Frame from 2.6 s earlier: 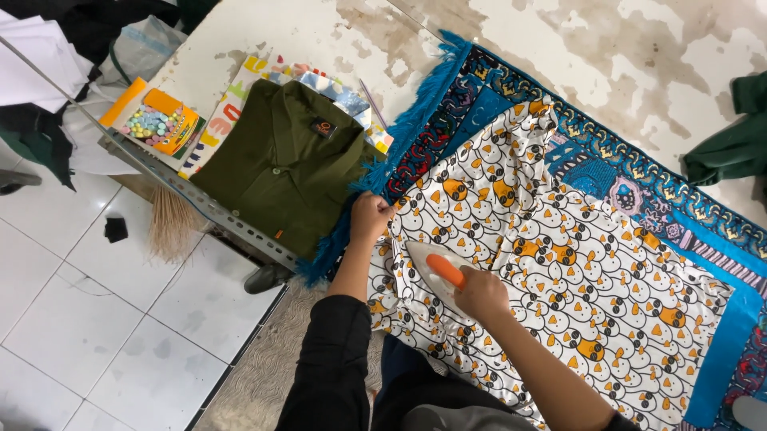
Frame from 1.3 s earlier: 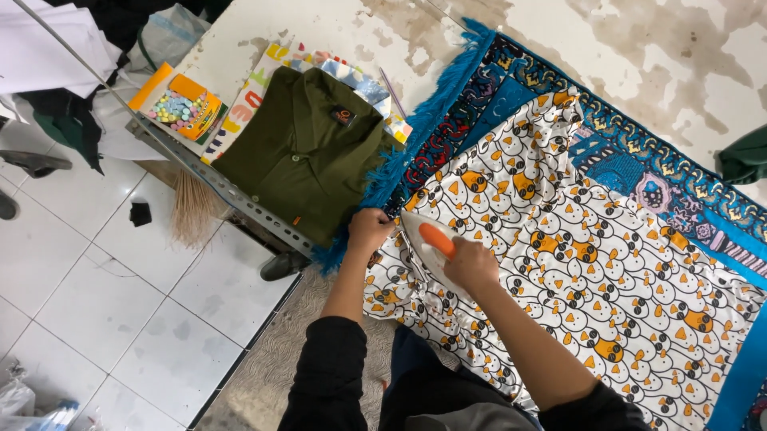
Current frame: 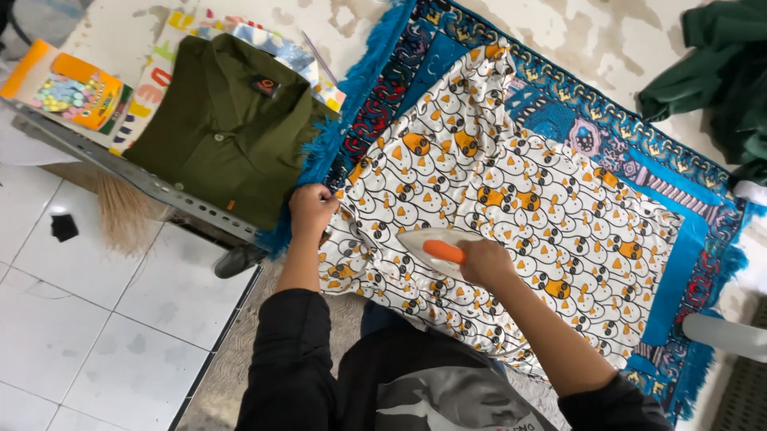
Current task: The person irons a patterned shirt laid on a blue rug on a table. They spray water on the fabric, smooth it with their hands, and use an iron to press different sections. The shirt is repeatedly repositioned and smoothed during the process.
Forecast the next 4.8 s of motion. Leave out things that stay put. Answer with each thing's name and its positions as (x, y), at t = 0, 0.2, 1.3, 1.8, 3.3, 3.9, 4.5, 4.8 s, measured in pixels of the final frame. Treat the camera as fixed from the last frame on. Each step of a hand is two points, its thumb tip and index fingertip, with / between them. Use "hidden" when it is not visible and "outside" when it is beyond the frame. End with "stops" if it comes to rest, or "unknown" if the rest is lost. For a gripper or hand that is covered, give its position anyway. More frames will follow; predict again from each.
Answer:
white iron with orange handle: (441, 250) (492, 299) (602, 321) (519, 271) (677, 248) (526, 188) (614, 313) (593, 324)
white and orange duck-print shirt: (497, 215) (492, 218) (478, 228) (485, 228) stops
left hand: (337, 201)/(332, 198) (335, 201)/(330, 199) (328, 199)/(319, 196) (475, 248)/(468, 220) (467, 248)/(464, 216) (465, 250)/(455, 216) (466, 250)/(456, 216) (496, 295)/(486, 262)
right hand: (465, 268)/(460, 257) (518, 316)/(508, 304) (608, 330)/(615, 323) (520, 295)/(529, 278) (679, 253)/(680, 262) (524, 206)/(525, 195) (617, 328)/(621, 315) (611, 345)/(598, 331)

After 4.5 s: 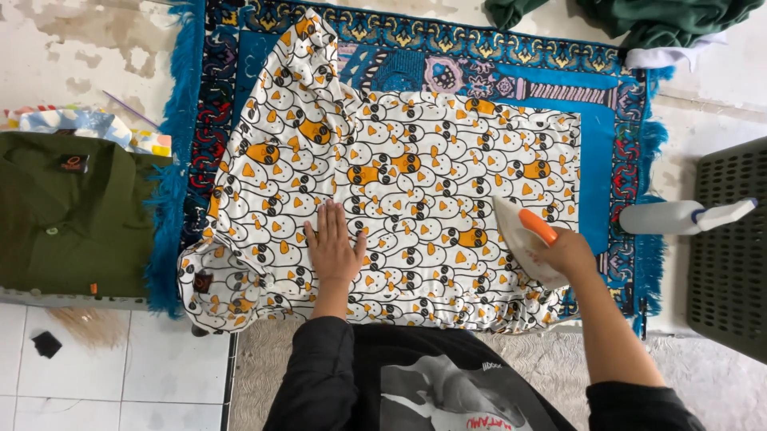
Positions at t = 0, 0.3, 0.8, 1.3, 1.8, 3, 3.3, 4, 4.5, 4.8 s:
white iron with orange handle: (531, 239) (522, 255) (513, 263) (652, 307) (688, 275) (676, 307) stops
white and orange duck-print shirt: (383, 201) (383, 201) (383, 201) (383, 201) (383, 201) (401, 211) (395, 207) (393, 226) (395, 239) (399, 244)
left hand: (362, 233)/(338, 204) (401, 268)/(381, 239) (403, 296)/(381, 272) (429, 285)/(400, 263) (492, 308)/(491, 277) (233, 340)/(201, 334) (238, 316)/(186, 310) (229, 353)/(227, 338) (230, 377)/(235, 367) (286, 425)/(273, 400)
right hand: (538, 253)/(544, 237) (546, 270)/(534, 259) (532, 278)/(522, 265) (654, 312)/(654, 304) (674, 282)/(695, 280) (517, 334)/(522, 332) (504, 333)/(515, 324) (497, 381)/(499, 379) (517, 397)/(516, 394) (528, 391)/(513, 406)

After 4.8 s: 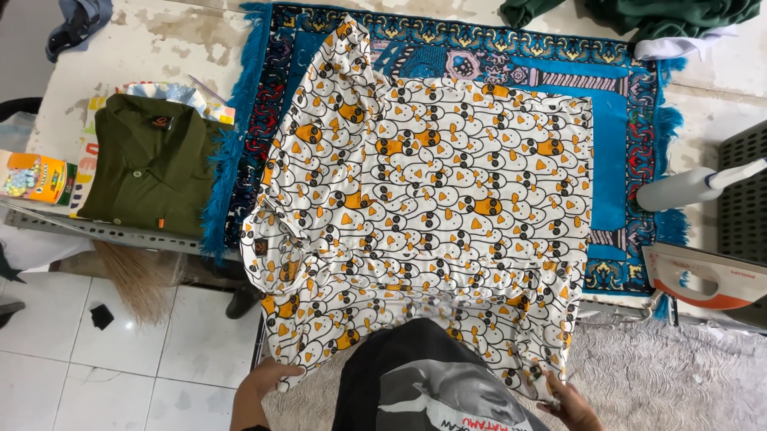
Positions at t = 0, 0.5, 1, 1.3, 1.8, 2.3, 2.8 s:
white and orange duck-print shirt: (419, 213) (419, 212) (422, 212) (425, 214) (420, 184) (442, 35) (452, 56)
left hand: (306, 371)/(295, 354) (257, 333)/(264, 335) (274, 354)/(266, 367) (265, 332)/(285, 331) (265, 264)/(258, 245) outside (269, 79)/(259, 90)
right hand: (547, 370)/(533, 388) (545, 388)/(544, 379) (562, 405)/(551, 397) (536, 372)/(538, 381) (600, 301)/(582, 294) outside (627, 157)/(627, 155)

